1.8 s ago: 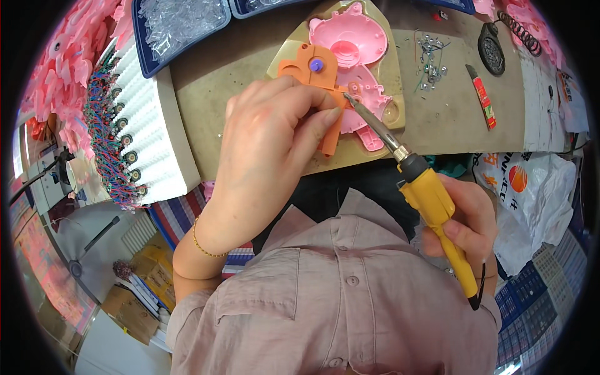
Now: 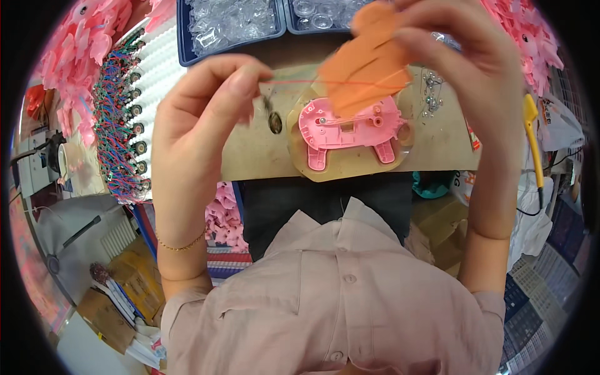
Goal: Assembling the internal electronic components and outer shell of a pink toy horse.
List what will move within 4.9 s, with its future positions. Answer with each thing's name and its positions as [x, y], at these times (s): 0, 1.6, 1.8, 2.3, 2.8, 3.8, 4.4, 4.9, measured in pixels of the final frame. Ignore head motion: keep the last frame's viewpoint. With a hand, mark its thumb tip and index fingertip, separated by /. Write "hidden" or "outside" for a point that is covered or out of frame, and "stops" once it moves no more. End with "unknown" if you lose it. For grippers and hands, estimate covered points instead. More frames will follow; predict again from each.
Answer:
orange gearbox module: [367, 64] [350, 148] [350, 148] [368, 128] [353, 168] stops
small speaker with wire and LED harness: [275, 123] [291, 78] [288, 77] [304, 78] [319, 79] [321, 78] [307, 89] [327, 96]
left hand: [269, 89]/[278, 86] [303, 158]/[305, 132] [301, 158]/[309, 130] [320, 88]/[309, 79] [290, 83]/[291, 71] [345, 78]/[345, 77] [321, 74]/[329, 82] [344, 102]/[348, 82]
right hand: [398, 57]/[397, 48] [327, 124]/[321, 110] [310, 117]/[298, 89] [405, 122]/[407, 111] [369, 157]/[370, 142] [359, 56]/[356, 47] [401, 120]/[395, 108] [400, 138]/[396, 127]

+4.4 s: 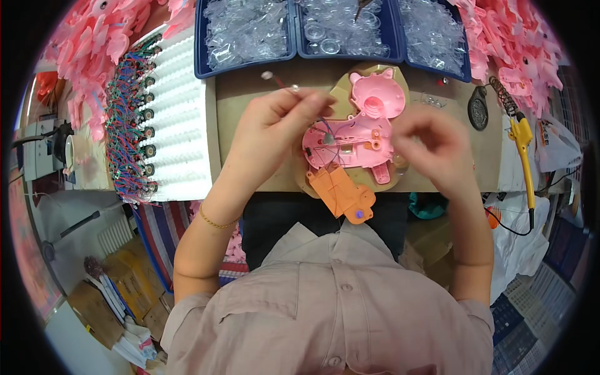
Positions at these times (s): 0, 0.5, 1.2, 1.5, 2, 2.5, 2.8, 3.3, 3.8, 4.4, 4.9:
orange gearbox module: [341, 193] [341, 193] [341, 193] [341, 193] [341, 193] [341, 193] [337, 182] [343, 153] [344, 148] [358, 143] [354, 144]
small speaker with wire and LED harness: [311, 111] [329, 118] [331, 115] [328, 115] [335, 118] [340, 117] [304, 119] [295, 121] [289, 116] stops
left hand: [324, 99]/[331, 106] [345, 125]/[349, 106] [341, 117]/[336, 109] [338, 114]/[334, 105] [342, 121]/[335, 109] [348, 117]/[345, 106] [326, 108]/[324, 99] [305, 119]/[308, 98] [304, 184]/[316, 156] [339, 159]/[352, 131] [312, 149]/[310, 133]
right hand: [396, 145]/[390, 133] [395, 161]/[391, 150] [355, 147]/[354, 131] [353, 148]/[352, 135] [358, 143]/[356, 133] [359, 138]/[354, 129] [370, 186]/[372, 154] [377, 167]/[357, 129] [374, 169]/[352, 124] [387, 160]/[390, 123] [387, 128]/[383, 104]

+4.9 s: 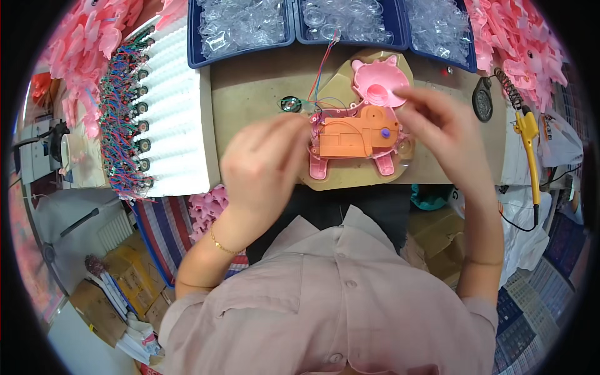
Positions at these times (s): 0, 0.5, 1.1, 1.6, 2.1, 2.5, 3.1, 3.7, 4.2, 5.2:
small speaker with wire and LED harness: [291, 104] [332, 70] [406, 92] [399, 102] [375, 94] [375, 96] [384, 95] stops
left hand: [314, 138]/[313, 122] [335, 113]/[332, 98] [334, 108]/[331, 108] [325, 113]/[326, 103] [334, 108]/[327, 98] [340, 119]/[332, 114] [348, 160]/[359, 129] [386, 172]/[390, 161] [351, 160]/[367, 146] [355, 171]/[371, 153]
right hand: [395, 118]/[390, 93] [375, 92]/[359, 74] [391, 103]/[391, 105] [389, 101]/[394, 90] [383, 96]/[386, 84] [383, 94]/[377, 83] [400, 183]/[395, 163] [420, 167]/[419, 161] [408, 180]/[412, 176] [404, 144]/[407, 135]

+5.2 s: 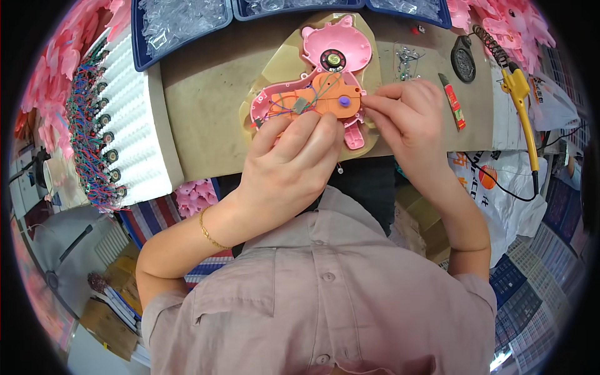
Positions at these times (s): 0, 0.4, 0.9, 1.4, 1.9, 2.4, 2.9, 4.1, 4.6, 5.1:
pink horse shell half with eye and legs: hidden hidden hidden hidden hidden [105, 108] [161, 107] [274, 87] [273, 90] [328, 76]
small clear plastic piece: hidden hidden hidden hidden outside [386, 117] [371, 112] hidden hidden hidden
left hand: [318, 149]/[331, 126] [320, 152]/[329, 130] [321, 155]/[338, 124] [279, 149]/[304, 102] outside [101, 128]/[116, 101] [144, 124]/[169, 90] [287, 131]/[274, 108] [291, 133]/[275, 110] [279, 127]/[286, 94]
right hand: [370, 112]/[372, 101] [375, 114]/[372, 102] [373, 109]/[375, 96] [334, 2]/outside outside [387, 131]/[389, 105] [383, 132]/[378, 105] [305, 121]/[306, 107] [307, 124]/[310, 114] [400, 30]/[379, 2]

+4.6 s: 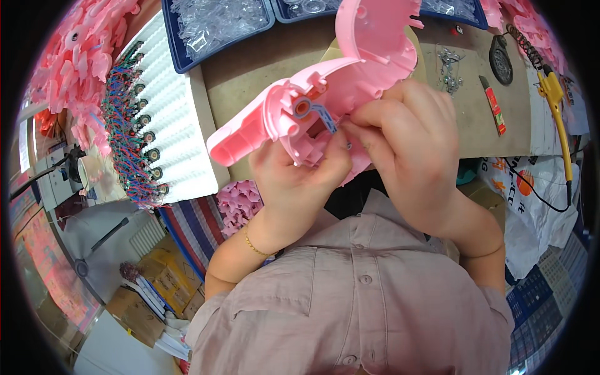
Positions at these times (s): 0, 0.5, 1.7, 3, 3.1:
pink horse shell half with eye and legs: [325, 94] [379, 80] [367, 95] [389, 89] [388, 90]
left hand: [343, 137]/[327, 114] [333, 132]/[340, 98] [352, 175]/[373, 144] [365, 148]/[401, 72] [364, 147]/[400, 73]
right hand: [360, 129]/[364, 120] [451, 39]/[427, 8] [375, 125]/[334, 74] [434, 130]/[435, 130] [428, 132]/[426, 139]

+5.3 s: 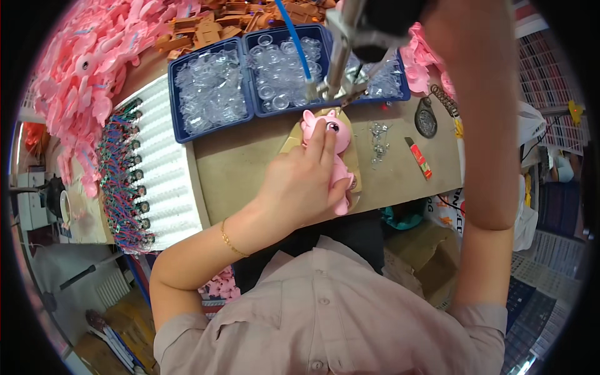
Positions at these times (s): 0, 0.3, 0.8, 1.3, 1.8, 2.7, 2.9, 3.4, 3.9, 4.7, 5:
pneumatic screwdriver with blue feed tube: [361, 28] [377, 48] [375, 51] [434, 99] [432, 95] [425, 85] [379, 89] [373, 79] [346, 81] [355, 160] [284, 211]
left hand: [345, 178]/[332, 133] [346, 179]/[332, 133] [335, 172]/[332, 133] [324, 165]/[327, 133] [325, 162]/[330, 131] [256, 84]/[253, 84] [240, 77]/[232, 73] [239, 81]/[233, 79] [235, 80]/[232, 84] [218, 96]/[217, 84] [306, 244]/[304, 241]

